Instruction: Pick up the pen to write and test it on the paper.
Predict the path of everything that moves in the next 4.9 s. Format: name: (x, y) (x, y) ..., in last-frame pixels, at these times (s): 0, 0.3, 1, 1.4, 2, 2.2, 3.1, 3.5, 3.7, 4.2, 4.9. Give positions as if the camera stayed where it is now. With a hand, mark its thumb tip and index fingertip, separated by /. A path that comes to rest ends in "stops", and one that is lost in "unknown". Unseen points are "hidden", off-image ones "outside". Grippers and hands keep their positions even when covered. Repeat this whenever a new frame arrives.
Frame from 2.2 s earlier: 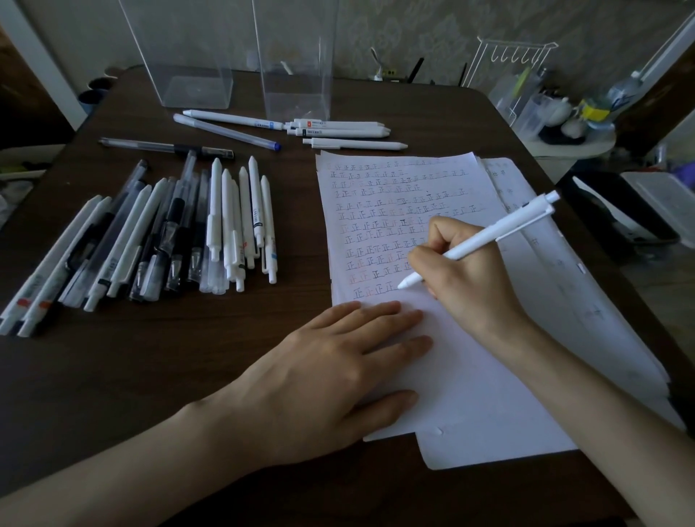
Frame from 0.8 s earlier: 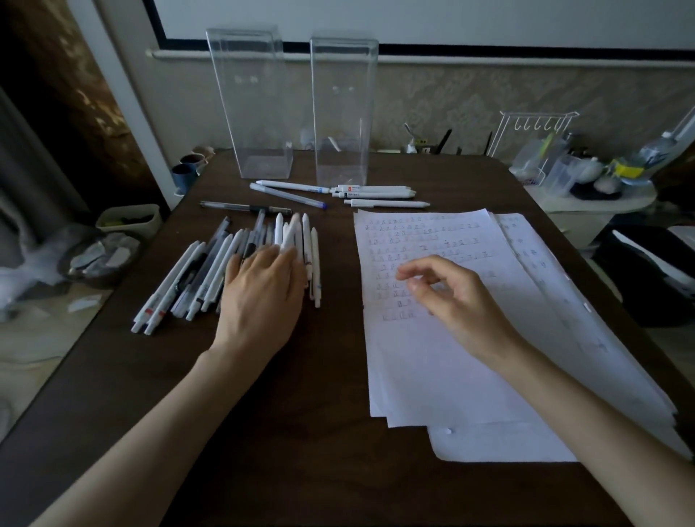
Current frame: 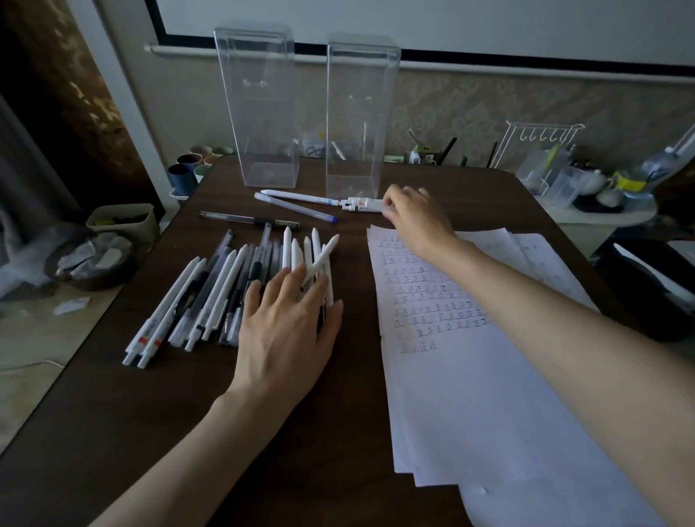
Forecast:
white retractable pen with blue label: (389, 210) (445, 248) (530, 314) (519, 309) (515, 313) (514, 311) (479, 332) (428, 333) (376, 291) (316, 257) (316, 255)
white retractable pen with dark lettering: (367, 208) (367, 208) (367, 208) (367, 208) (367, 208) (367, 208) (367, 208) (367, 208) (367, 208) (367, 208) (391, 194)
left hand: (336, 305)/(322, 282) (417, 392)/(431, 354) (446, 451)/(469, 392) (447, 459)/(468, 393) (445, 458)/(464, 392) (446, 460)/(465, 393) (442, 415)/(429, 362) (432, 408)/(435, 348) (399, 349)/(383, 304) (367, 321)/(349, 272) (364, 326)/(346, 282)
right hand: (386, 205)/(390, 205) (406, 254)/(444, 262) (510, 268)/(465, 278) (453, 311)/(483, 322) (452, 317)/(482, 327) (453, 315)/(482, 325) (435, 313)/(433, 289) (431, 319)/(419, 277) (430, 322)/(417, 273) (400, 223)/(385, 210) (401, 199)/(400, 196)

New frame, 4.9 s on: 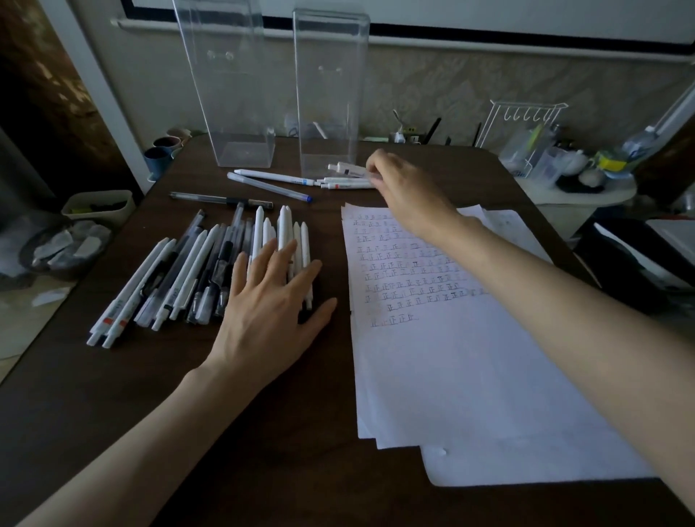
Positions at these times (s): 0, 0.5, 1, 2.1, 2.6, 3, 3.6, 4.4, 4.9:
white retractable pen with blue label: (285, 231) (270, 265) stops
white retractable pen with dark lettering: (364, 171) (482, 289) (533, 289) (492, 279) (493, 277) (490, 279) (475, 308) (320, 229) (310, 262)
left hand: (335, 302)/(319, 259) (404, 405)/(424, 375) (453, 411)/(474, 369) (450, 412)/(469, 372) (450, 411)/(470, 371) (450, 412)/(467, 371) (450, 363)/(436, 334) (354, 267)/(332, 213) (312, 263)/(289, 221)
right hand: (374, 175)/(373, 173) (424, 287)/(465, 304) (508, 250)/(476, 252) (427, 281)/(458, 300) (431, 282)/(463, 297) (425, 285)/(455, 303) (422, 281)/(428, 271) (434, 267)/(408, 239) (375, 186)/(355, 176)

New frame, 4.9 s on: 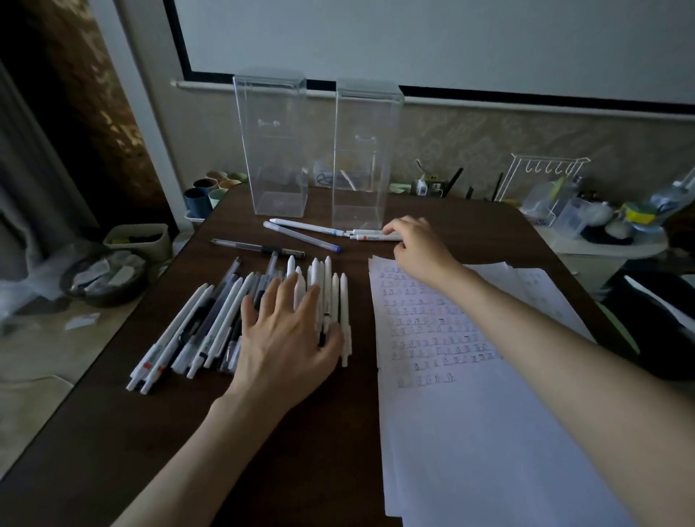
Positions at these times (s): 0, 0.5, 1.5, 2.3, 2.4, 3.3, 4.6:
white retractable pen with red label: (377, 237) (371, 240) (507, 328) (543, 336) (535, 338) (528, 337) (464, 382)
left hand: (343, 319)/(321, 274) (355, 340)/(342, 313) (453, 433)/(460, 404) (472, 489)/(497, 424) (471, 490)/(494, 424) (468, 486)/(489, 424) (466, 464)/(481, 382)
right hand: (403, 240)/(384, 230) (379, 236)/(381, 235) (463, 319)/(481, 304) (466, 346)/(498, 359) (463, 348)/(491, 363) (461, 349)/(497, 360) (460, 335)/(446, 306)

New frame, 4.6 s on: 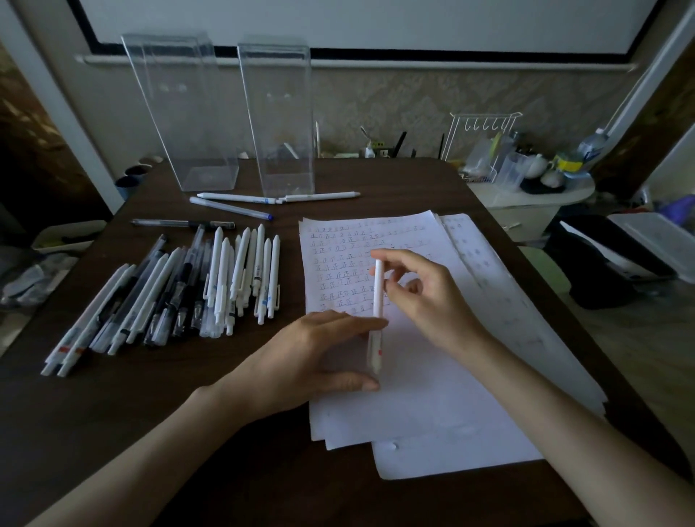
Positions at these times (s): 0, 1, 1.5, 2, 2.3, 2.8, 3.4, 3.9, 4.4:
white retractable pen with red label: (377, 315) (356, 297) (256, 244) (255, 239) (268, 274) stops
white retractable pen with blue label: (320, 197) (320, 197) (320, 197) (312, 205) (354, 197) (437, 279) (454, 263) (450, 276) (451, 271)
left hand: (380, 385)/(394, 313) (371, 364)/(369, 306) (299, 291)/(283, 255) (295, 292)/(282, 275) (305, 289)/(298, 257) (381, 398)/(401, 356) (393, 406)/(410, 351) stops
right hand: (383, 279)/(366, 252) (374, 287)/(358, 245) (335, 215)/(316, 198) (311, 201)/(312, 200) (315, 196)/(332, 199) (374, 278)/(416, 287) (386, 265)/(407, 280) (398, 288)/(422, 294) (401, 289)/(425, 292)

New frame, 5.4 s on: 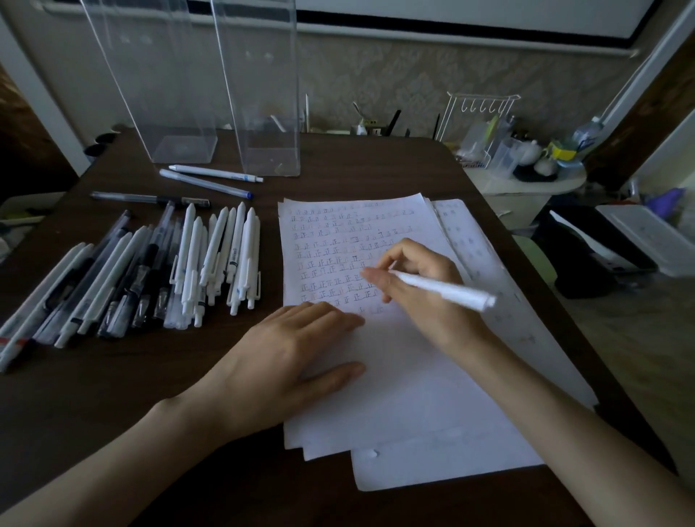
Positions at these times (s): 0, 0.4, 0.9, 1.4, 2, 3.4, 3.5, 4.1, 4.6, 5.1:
white retractable pen with blue label: (440, 289) (351, 310) (261, 229) (209, 228) hidden (217, 245) stops
translucent pen with blue end: (205, 184) (205, 184) (205, 184) (202, 181) (273, 211) (490, 252) (477, 258) (449, 265) stops
left hand: (366, 369)/(371, 318) (365, 377)/(375, 310) (304, 298)/(299, 237) (253, 271)/(239, 225) (246, 255)/(220, 191) (415, 350)/(404, 299) (417, 366)/(408, 317) (408, 358)/(397, 316) stops
right hand: (362, 271)/(374, 272) (353, 277)/(347, 247) (321, 257)/(311, 219) (241, 179)/(241, 180) (306, 217)/(303, 214) (412, 245)/(429, 263) (407, 260)/(433, 276) (398, 270)/(423, 283) (398, 272)/(423, 286) (398, 277)/(426, 286)

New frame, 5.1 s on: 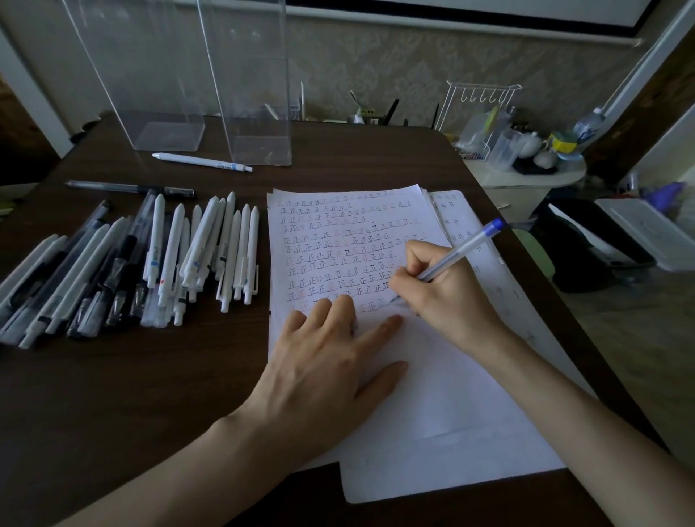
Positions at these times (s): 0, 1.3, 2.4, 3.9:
translucent pen with blue end: (446, 261) (431, 263) (185, 219) (185, 249)
clear pen with black grip: (131, 188) (131, 188) (126, 192) (396, 254)
black pen cap: hidden hidden (179, 191) (327, 273)
left hand: (400, 361)/(389, 317) (367, 304)/(349, 311) (203, 271)/(211, 247) (341, 278)/(336, 268)
right hand: (392, 273)/(421, 283) (373, 249)/(400, 276) (179, 183)/(187, 184) (375, 250)/(373, 253)

